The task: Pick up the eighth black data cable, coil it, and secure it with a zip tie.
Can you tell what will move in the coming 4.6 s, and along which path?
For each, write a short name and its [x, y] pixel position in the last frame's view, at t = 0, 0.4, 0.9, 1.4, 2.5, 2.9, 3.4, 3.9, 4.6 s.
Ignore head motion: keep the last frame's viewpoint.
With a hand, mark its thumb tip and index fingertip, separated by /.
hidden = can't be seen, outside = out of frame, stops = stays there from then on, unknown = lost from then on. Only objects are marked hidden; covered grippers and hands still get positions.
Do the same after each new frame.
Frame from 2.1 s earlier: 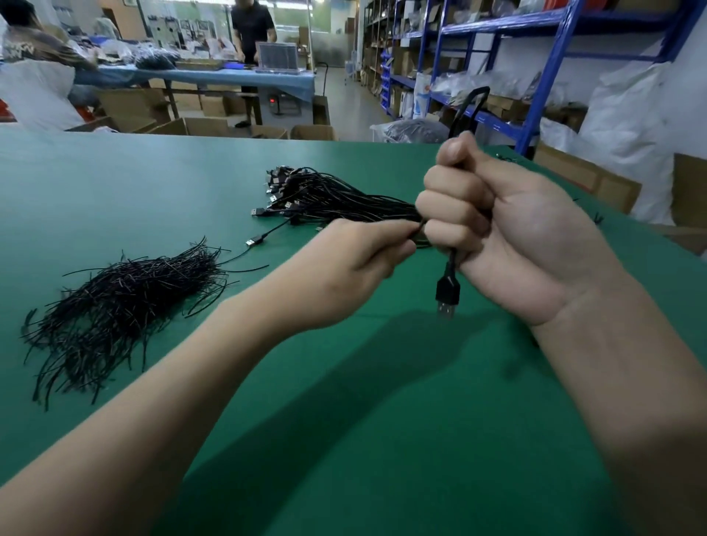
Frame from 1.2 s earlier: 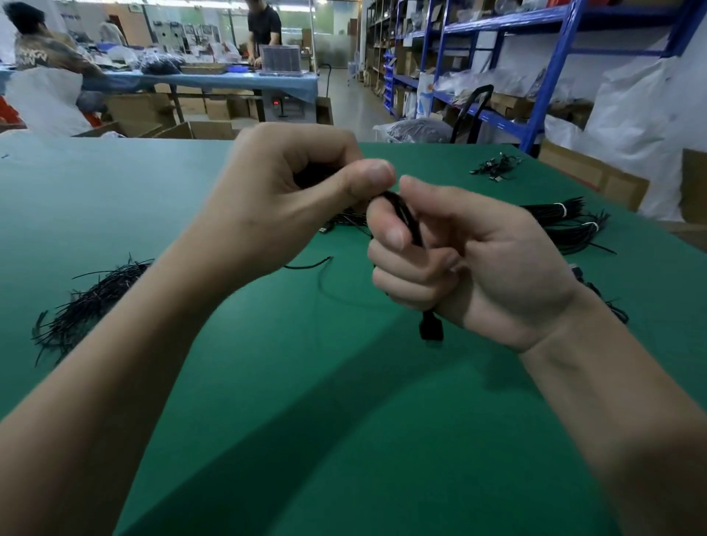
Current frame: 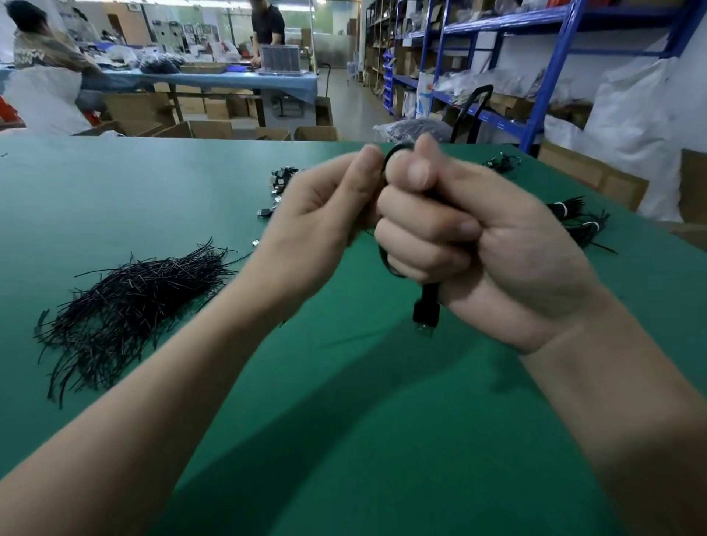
black USB data cable: [392, 238] [453, 232] [381, 225] [419, 260] [393, 282] [407, 283] [350, 310] [344, 321] [383, 326]
left hand: [374, 160]/[377, 213] [432, 263]/[428, 289] [382, 222]/[364, 227] [387, 227]/[384, 227] [375, 221]/[372, 237] [383, 227]/[378, 243] [365, 285]/[339, 335] [327, 314]/[307, 352] [361, 346]/[364, 389]
right hand: [418, 147]/[418, 191] [441, 151]/[419, 193] [372, 227]/[385, 279] [390, 247]/[400, 285] [386, 228]/[365, 274] [395, 242]/[405, 300] [333, 301]/[339, 308] [344, 309]/[353, 287] [368, 319]/[346, 342]

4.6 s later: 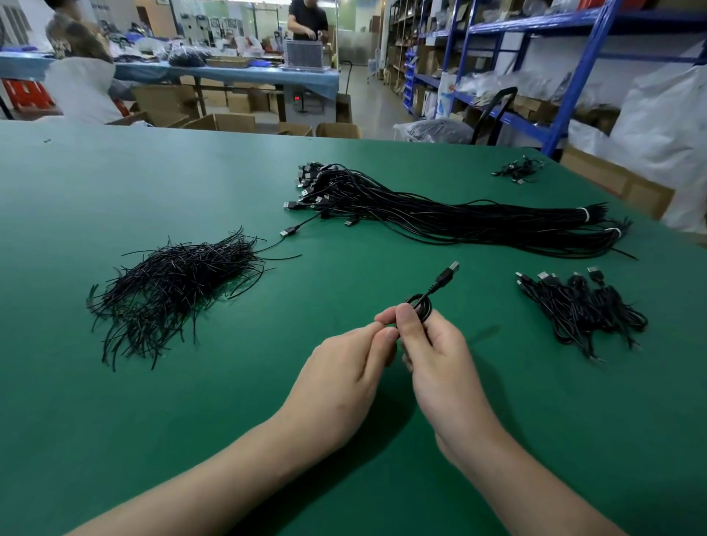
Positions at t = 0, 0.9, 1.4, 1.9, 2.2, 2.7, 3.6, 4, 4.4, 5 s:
black USB data cable: [415, 311] [406, 346] [409, 342] [402, 358] [392, 345] [386, 341] [389, 341] [377, 340] [373, 346] [372, 345]
black twist tie: hidden hidden [382, 269] [387, 347] [392, 350] [378, 340] [390, 346] stops
left hand: [395, 328]/[397, 366] [265, 243]/[266, 245] [364, 265]/[365, 271] [378, 338]/[379, 342] [373, 335]/[375, 338] [373, 336]/[360, 320] [383, 348]/[392, 331] [378, 350]/[385, 336] [374, 348]/[379, 344] [382, 358]/[389, 343]
right hand: [400, 304]/[379, 324] [408, 316]/[395, 351] [409, 308]/[399, 347] [390, 324]/[390, 365] [383, 330]/[381, 363] [375, 345]/[365, 363] [374, 343]/[357, 354] [351, 360]/[336, 360] [358, 359]/[352, 381] [363, 365]/[364, 386]

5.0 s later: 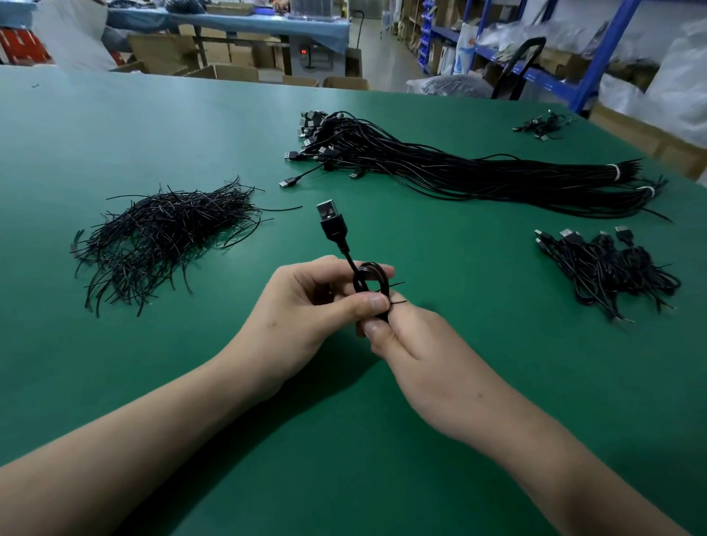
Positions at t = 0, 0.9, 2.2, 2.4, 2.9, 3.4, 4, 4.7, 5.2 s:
black USB data cable: [373, 293] [366, 291] [373, 283] [360, 278] [373, 296] [389, 279] [385, 303] [401, 281] [391, 289]
black twist tie: [394, 296] [385, 289] [393, 282] [379, 277] [384, 291] [398, 289] [396, 283] [411, 281] [400, 285]
left hand: [384, 306]/[392, 290] [373, 294]/[376, 280] [379, 278]/[384, 289] [367, 271]/[379, 277] [386, 286]/[388, 309] [390, 286]/[379, 290] [393, 275]/[392, 321] [376, 263]/[374, 291] [397, 290]/[392, 295]
right hand: [363, 316]/[363, 338] [375, 292]/[368, 327] [378, 286]/[360, 321] [379, 289]/[377, 274] [384, 287]/[395, 307] [398, 277]/[409, 313] [405, 271]/[413, 314] [410, 265]/[405, 302] [405, 266]/[406, 309]

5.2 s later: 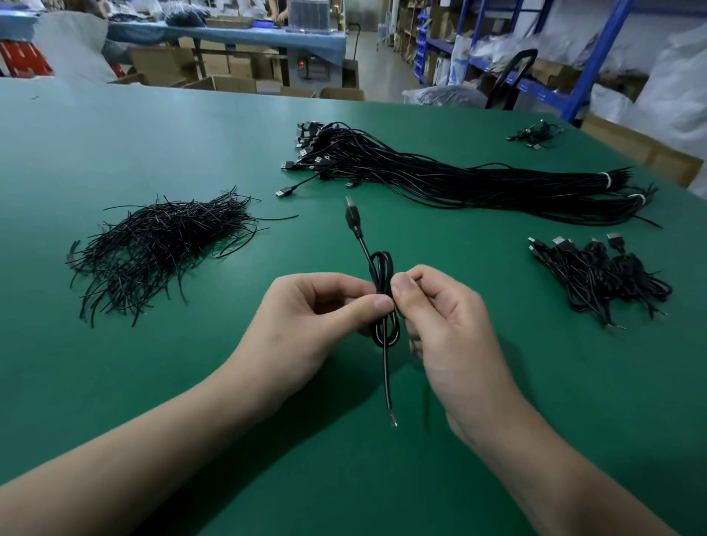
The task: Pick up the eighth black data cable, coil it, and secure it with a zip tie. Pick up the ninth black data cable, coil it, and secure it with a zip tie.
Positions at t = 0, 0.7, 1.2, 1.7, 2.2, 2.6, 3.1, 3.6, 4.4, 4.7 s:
black USB data cable: [383, 298] [382, 289] [385, 300] [379, 294] [381, 306] [393, 300] [360, 290] [543, 250] [534, 262] hidden
black twist tie: [392, 294] [395, 289] [393, 296] [389, 291] [390, 300] [397, 306] [374, 285] [547, 251] hidden hidden
left hand: [389, 299]/[385, 305] [362, 254]/[381, 321] [388, 318]/[372, 319] [355, 249]/[375, 338] [392, 307]/[374, 313] [386, 301]/[369, 294] [363, 288]/[359, 296] [361, 285]/[372, 301] [366, 292]/[375, 307] [340, 223]/[344, 226]
right hand: [397, 275]/[398, 318] [405, 274]/[406, 316] [394, 285]/[402, 321] [396, 276]/[405, 319] [392, 282]/[398, 323] [392, 305]/[406, 323] [362, 302]/[361, 328] [539, 262]/[568, 293] [520, 269]/[546, 287] [451, 257]/[471, 245]

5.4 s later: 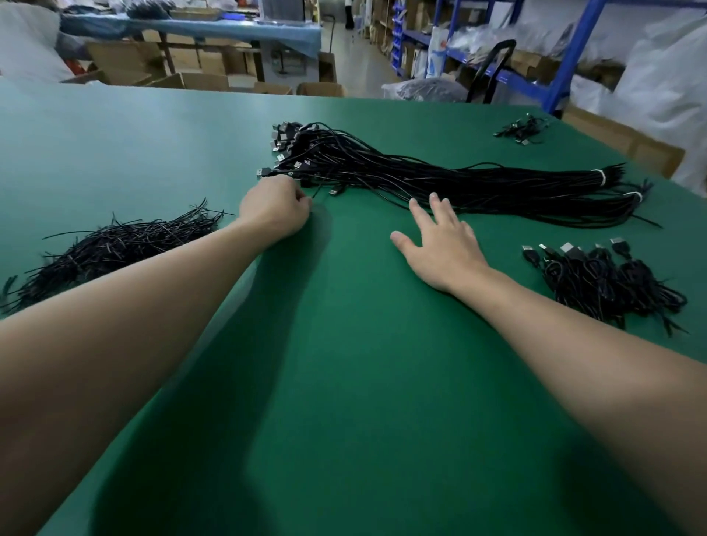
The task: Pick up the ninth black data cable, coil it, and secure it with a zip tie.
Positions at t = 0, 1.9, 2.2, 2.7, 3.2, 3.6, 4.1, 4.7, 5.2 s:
black USB data cable: [315, 192] [341, 284] [406, 310] [534, 336] [501, 362] [434, 387] hidden [500, 336] [504, 477]
left hand: [305, 201]/[304, 209] [479, 478]/[447, 468] [486, 473]/[451, 465] [422, 374]/[413, 299] [430, 199]/[419, 214] [363, 196]/[375, 200] [405, 308]/[400, 260] [476, 359]/[401, 349] [398, 298]/[389, 400]
right hand: [396, 231]/[415, 198] [413, 249]/[367, 294] [497, 313]/[481, 331] [522, 346]/[500, 425] [556, 485]/outside [492, 464]/outside unknown

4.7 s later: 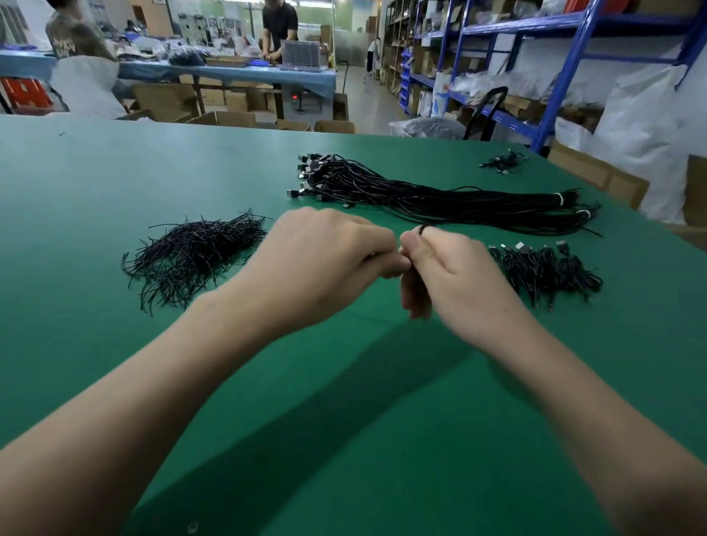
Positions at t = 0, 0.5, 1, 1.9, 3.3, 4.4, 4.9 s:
black USB data cable: [420, 238] [410, 266] [415, 258] [416, 266] [382, 313] [377, 312] [392, 314]
left hand: [410, 245]/[384, 261] [382, 234]/[376, 274] [395, 289]/[379, 299] [394, 305]/[396, 307] [368, 305]/[368, 302] [358, 288]/[356, 298] [367, 284]/[367, 291]
right hand: [410, 233]/[403, 277] [403, 244]/[403, 278] [404, 242]/[389, 265] [410, 226]/[392, 250] [371, 309]/[373, 329] [388, 287]/[365, 315] [390, 294]/[389, 334]

